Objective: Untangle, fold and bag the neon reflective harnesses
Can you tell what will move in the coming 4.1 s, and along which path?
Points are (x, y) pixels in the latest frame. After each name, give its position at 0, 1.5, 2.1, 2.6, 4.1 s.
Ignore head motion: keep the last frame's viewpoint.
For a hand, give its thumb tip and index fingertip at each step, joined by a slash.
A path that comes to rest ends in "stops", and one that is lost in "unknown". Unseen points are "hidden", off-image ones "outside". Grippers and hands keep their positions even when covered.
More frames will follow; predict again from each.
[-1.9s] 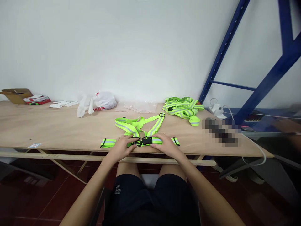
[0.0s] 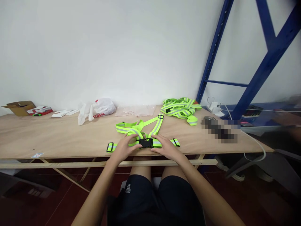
left hand: (140, 144)/(138, 136) (116, 151)/(116, 145) (156, 161)/(158, 144) (158, 163)/(156, 146) (159, 163)/(158, 148)
right hand: (152, 148)/(150, 137) (180, 146)/(176, 140) (167, 139)/(164, 134) (154, 137)/(155, 132) (119, 123)/(125, 121)

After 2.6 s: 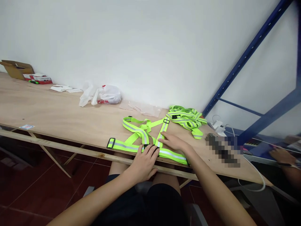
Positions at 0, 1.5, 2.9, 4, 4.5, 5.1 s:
neon reflective harness: (147, 138) (142, 139) (152, 135) (147, 140) (149, 140) (151, 137)
left hand: (159, 169)/(161, 150) (159, 169)/(161, 152) (158, 163)/(163, 153) (160, 165)/(165, 155) (159, 166)/(164, 154) (162, 168)/(167, 154)
right hand: (158, 140)/(159, 135) (125, 115)/(131, 115) (163, 97)/(160, 96) (148, 115)/(146, 114) (148, 115)/(148, 113) (145, 122)/(149, 118)

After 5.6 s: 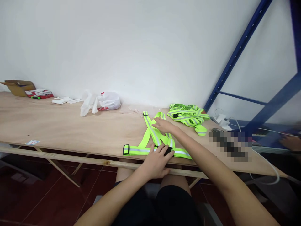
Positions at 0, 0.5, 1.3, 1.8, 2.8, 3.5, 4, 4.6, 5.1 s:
neon reflective harness: (157, 137) (160, 140) (160, 139) (160, 139) (161, 139) (164, 140) (170, 140) (164, 140) (164, 141)
left hand: (171, 170)/(175, 152) (145, 165)/(147, 148) (135, 156)/(144, 147) (135, 156)/(144, 148) (131, 148)/(132, 142) (148, 134)/(146, 128) (176, 136)/(174, 130) (185, 155)/(186, 149) (188, 163)/(189, 157)
right hand: (153, 126)/(153, 120) (170, 159)/(169, 147) (179, 162)/(178, 150) (186, 163)/(178, 150) (185, 163)/(178, 149) (169, 167)/(163, 153) (169, 168)/(163, 153) (180, 168)/(173, 166) (203, 164)/(199, 156)

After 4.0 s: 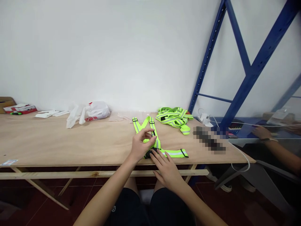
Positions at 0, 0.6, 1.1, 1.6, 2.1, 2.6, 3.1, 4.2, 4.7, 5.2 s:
neon reflective harness: (153, 141) (149, 142) (150, 143) (151, 145) (151, 144) (144, 135) (144, 135) (145, 139) (146, 146) (145, 141)
left hand: (156, 136)/(154, 131) (168, 153)/(169, 148) (171, 161)/(172, 155) (174, 172)/(170, 155) (168, 169)/(164, 153) (166, 168)/(161, 154) (158, 165)/(163, 160) (147, 154)/(148, 152) (142, 167)/(145, 162) (143, 154)/(144, 156)
right hand: (156, 168)/(149, 155) (163, 167)/(158, 166) (185, 160)/(182, 153) (183, 160)/(180, 152) (184, 155)/(182, 148) (144, 150)/(142, 142) (138, 152)/(136, 144) (152, 154)/(146, 147) (156, 164)/(150, 156) (155, 154)/(150, 149)

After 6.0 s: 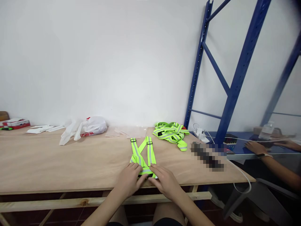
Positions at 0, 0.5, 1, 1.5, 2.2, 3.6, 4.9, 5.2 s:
neon reflective harness: (144, 163) (146, 165) (146, 165) (146, 170) (146, 162) (148, 170) stops
left hand: (145, 174)/(142, 174) (142, 175)/(143, 173) (140, 160)/(141, 163) (143, 188)/(146, 175) (141, 161)/(142, 162) (147, 166)/(141, 172) (145, 156)/(145, 157) (144, 155)/(144, 150)
right hand: (150, 177)/(148, 168) (154, 175)/(151, 171) (153, 163)/(151, 161) (154, 186)/(149, 172) (152, 163)/(149, 160) (151, 175)/(151, 171) (149, 159)/(151, 166) (144, 165)/(147, 165)

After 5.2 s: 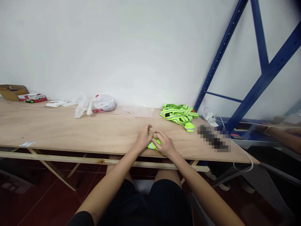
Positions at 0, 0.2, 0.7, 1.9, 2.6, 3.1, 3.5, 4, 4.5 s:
neon reflective harness: (154, 144) (150, 142) (149, 143) (166, 139) (166, 138) (166, 138) (172, 136) (168, 140) (167, 139)
clear plastic bag: hidden hidden hidden (138, 113) (141, 129) (142, 130) (153, 132) (150, 130) (151, 130)
left hand: (152, 132)/(152, 128) (148, 128)/(146, 125) (145, 125)/(143, 124) (140, 118)/(141, 118) (150, 136)/(152, 118) (148, 138)/(151, 123) (162, 143)/(167, 124) (165, 148)/(171, 130) (164, 148)/(170, 133)
right hand: (152, 140)/(154, 140) (147, 148)/(149, 135) (147, 147)/(145, 135) (165, 141)/(166, 132) (165, 141)/(165, 132) (165, 141)/(165, 132) (169, 138)/(170, 128) (168, 143)/(167, 134) (166, 143)/(167, 134)

